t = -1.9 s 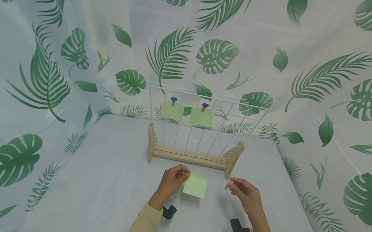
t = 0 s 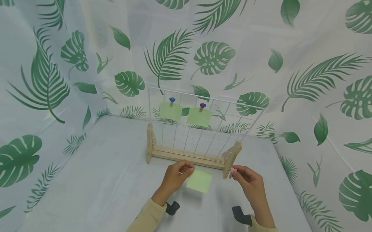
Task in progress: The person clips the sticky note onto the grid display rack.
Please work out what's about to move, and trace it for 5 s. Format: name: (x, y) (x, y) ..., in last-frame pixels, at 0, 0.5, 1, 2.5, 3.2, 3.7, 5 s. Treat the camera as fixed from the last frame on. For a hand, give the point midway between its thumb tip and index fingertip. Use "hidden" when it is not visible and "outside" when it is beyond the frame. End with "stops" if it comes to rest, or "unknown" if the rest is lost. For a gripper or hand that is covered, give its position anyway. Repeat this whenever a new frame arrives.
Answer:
light green sticky note: (199, 180) (201, 179) (203, 174) (212, 160) (217, 152) (220, 148) (223, 143)
small wooden clip with pink top: (232, 172) (235, 168) (234, 166) (239, 154) (239, 148) (239, 144) (241, 136)
left hand: (200, 168) (201, 166) (203, 162) (213, 149) (218, 141) (219, 137) (222, 132)
right hand: (238, 168) (240, 164) (239, 162) (245, 150) (246, 144) (245, 141) (248, 133)

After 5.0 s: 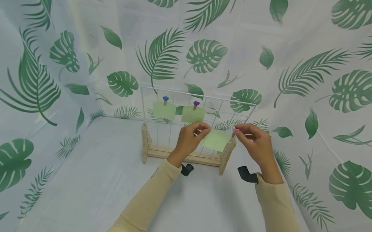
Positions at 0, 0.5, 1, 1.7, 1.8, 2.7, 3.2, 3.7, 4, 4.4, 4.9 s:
light green sticky note: (217, 140) (217, 138) (218, 136) (219, 132) (219, 132) (220, 129) (222, 127) (222, 126) (223, 125) stops
small wooden clip with pink top: (235, 133) (234, 129) (234, 127) (236, 125) (236, 125) (236, 122) (237, 119) (236, 117) (235, 116) (236, 114) (235, 112)
left hand: (216, 129) (216, 127) (217, 125) (219, 122) (219, 122) (220, 118) (221, 117) (222, 116) stops
right hand: (241, 129) (240, 126) (241, 124) (244, 121) (244, 122) (243, 119) (244, 115) (244, 113) (244, 113) stops

